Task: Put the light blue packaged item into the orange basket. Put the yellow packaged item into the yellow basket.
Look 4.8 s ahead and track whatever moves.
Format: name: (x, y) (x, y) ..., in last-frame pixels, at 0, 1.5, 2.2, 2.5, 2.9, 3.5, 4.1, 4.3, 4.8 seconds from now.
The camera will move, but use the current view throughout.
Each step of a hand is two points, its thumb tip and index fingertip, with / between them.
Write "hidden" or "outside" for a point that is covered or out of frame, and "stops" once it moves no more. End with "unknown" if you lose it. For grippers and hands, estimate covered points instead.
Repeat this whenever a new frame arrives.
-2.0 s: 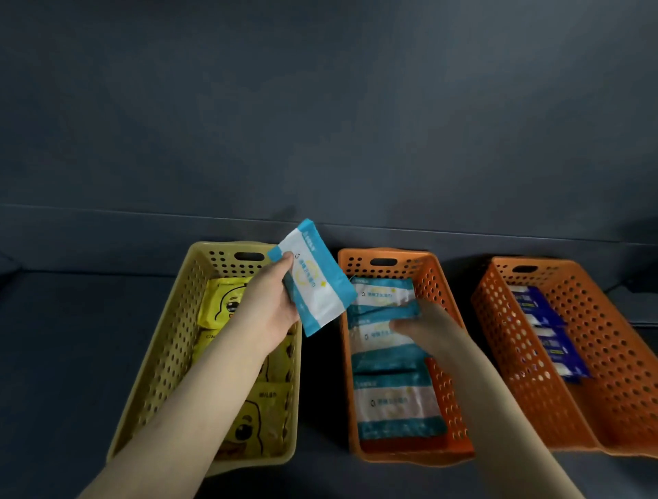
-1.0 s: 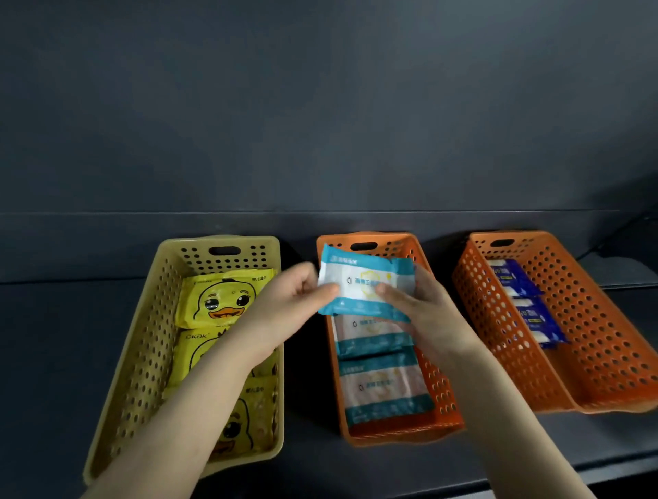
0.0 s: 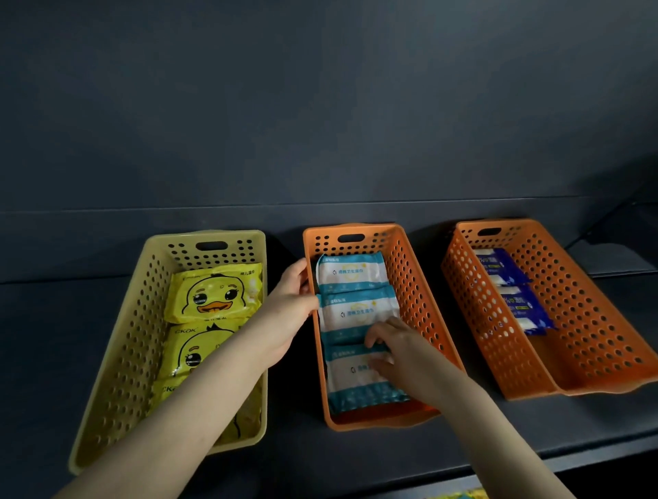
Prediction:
light blue wipes pack: (365, 374) (376, 368) stops
yellow duck wipes pack: hidden outside outside outside outside outside outside outside (310, 441)
left hand: (320, 309)/(317, 261) outside outside outside outside outside outside outside outside/(49, 439)
right hand: (367, 355)/(361, 340) outside outside outside outside outside outside outside (322, 456)/(280, 425)

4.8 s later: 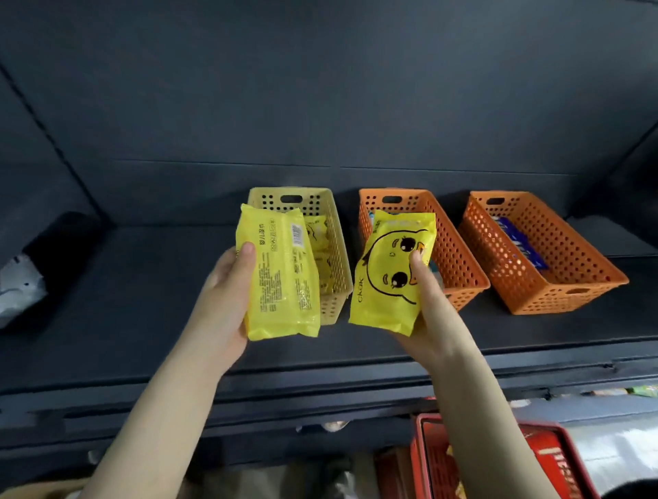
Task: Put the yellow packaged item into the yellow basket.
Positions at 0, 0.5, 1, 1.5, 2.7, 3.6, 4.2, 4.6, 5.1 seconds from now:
yellow duck wipes pack: (394, 271) (352, 219) (329, 222) (293, 261) stops
yellow duck wipes pack: (279, 272) (261, 213) (238, 198) (228, 194) (258, 192) (312, 227) (289, 270) (292, 289) (287, 294)
left hand: (249, 243)/(265, 241) (231, 195)/(241, 194) (211, 182)/(222, 182) (208, 178)/(220, 180) (229, 171)/(263, 186) (242, 194)/(254, 190) (262, 197)/(248, 181) (261, 199)/(248, 183) (259, 202)/(252, 183)
right hand: (411, 254)/(381, 251) (357, 200)/(349, 202) (326, 201)/(333, 196) (305, 247)/(319, 216) (264, 188)/(261, 180) (314, 223)/(317, 213) (298, 266)/(300, 240) (287, 281)/(290, 260) (279, 279)/(280, 267)

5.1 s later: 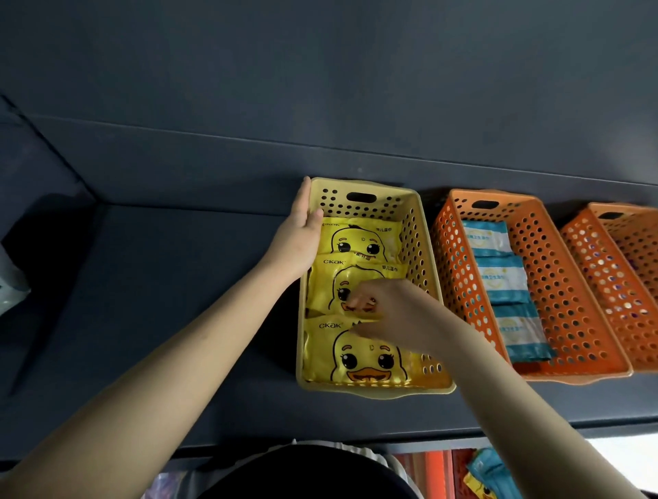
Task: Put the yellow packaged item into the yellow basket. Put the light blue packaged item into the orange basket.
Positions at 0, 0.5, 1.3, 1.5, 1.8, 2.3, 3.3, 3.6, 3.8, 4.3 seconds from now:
light blue wipes pack: hidden hidden hidden hidden outside outside (539, 488) (537, 485) (545, 492) outside
light blue wipes pack: hidden hidden hidden hidden outside outside (522, 497) (524, 496) (520, 497) outside
left hand: (321, 206)/(308, 172) (321, 205)/(310, 172) (329, 212)/(307, 174) (383, 230)/(377, 195) outside/(617, 490) outside (515, 494)/(503, 494) (515, 493)/(510, 496) (508, 491)/(506, 493) outside
right hand: (348, 329)/(344, 303) (346, 372)/(336, 323) (375, 278)/(379, 244) (505, 329)/(513, 284) outside outside outside/(537, 482) outside/(536, 480) outside/(539, 486) outside

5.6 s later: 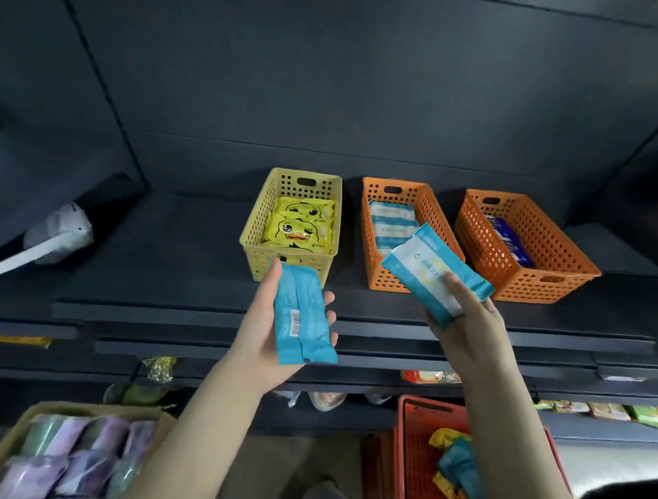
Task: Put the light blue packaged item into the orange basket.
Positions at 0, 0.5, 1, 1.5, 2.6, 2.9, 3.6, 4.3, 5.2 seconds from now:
light blue wipes pack: (436, 274) (433, 191) (390, 206) stops
light blue wipes pack: (302, 314) (349, 200) (342, 171) (348, 179) (391, 228) (391, 231) (396, 230) stops
left hand: (283, 258)/(328, 278) (344, 179)/(344, 188) (326, 162)/(323, 166) (320, 165)/(328, 170) (361, 176)/(368, 185) (358, 180)/(367, 188) (353, 226)/(364, 221) (378, 451)/(389, 443) (463, 452)/(445, 448)
right hand: (445, 276)/(445, 267) (441, 186)/(442, 190) (395, 199)/(398, 201) (387, 208)/(391, 202) (396, 224)/(396, 212) (391, 227)/(396, 214) (411, 249)/(419, 233) outside (498, 482)/(510, 491)

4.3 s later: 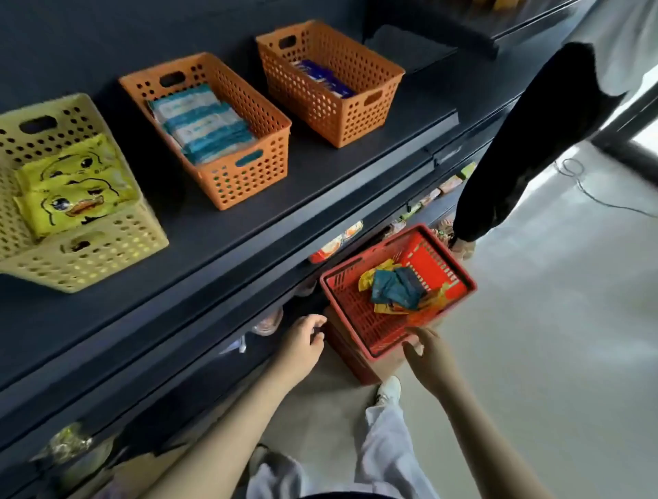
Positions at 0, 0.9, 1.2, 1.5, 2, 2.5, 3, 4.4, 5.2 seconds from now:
light blue wipes pack: (410, 285) (409, 276) (404, 280) (408, 270) (455, 223) (364, 168) (255, 132) (228, 146) (228, 146)
light blue wipes pack: (383, 286) (386, 280) (381, 283) (379, 282) (408, 235) (264, 207) (116, 185) (141, 89) (181, 108)
left hand: (319, 336)/(324, 322) (382, 278)/(371, 285) (379, 287)/(368, 293) (376, 286)/(371, 289) (391, 230)/(393, 230) (251, 206)/(254, 192) (83, 152)/(124, 141) (111, 80)/(108, 80) (143, 105)/(134, 103)
right hand: (405, 348)/(403, 332) (411, 279)/(419, 278) (403, 284)/(411, 285) (411, 276)/(415, 271) (452, 221)/(450, 201) (370, 142)/(333, 148) (246, 130)/(238, 110) (168, 83)/(163, 79) (184, 85)/(179, 62)

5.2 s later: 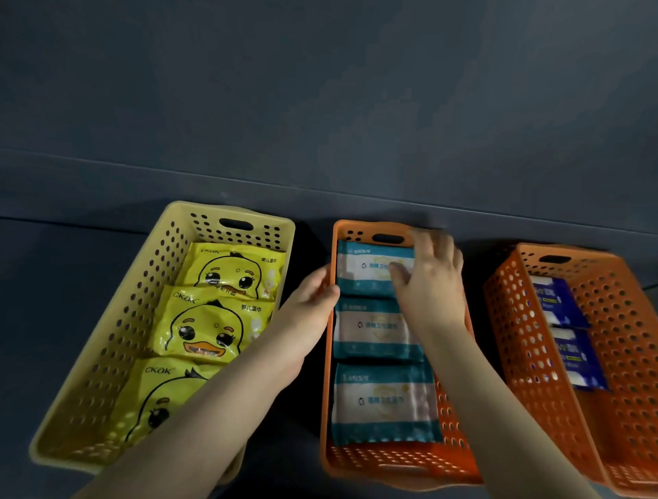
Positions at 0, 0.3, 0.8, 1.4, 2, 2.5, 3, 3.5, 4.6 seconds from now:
left hand: (337, 283)/(332, 259) (337, 277)/(331, 253) (327, 323)/(342, 306) outside outside outside outside outside outside
right hand: (396, 262)/(410, 234) (383, 265)/(390, 247) (422, 317)/(422, 292) outside outside outside outside outside outside

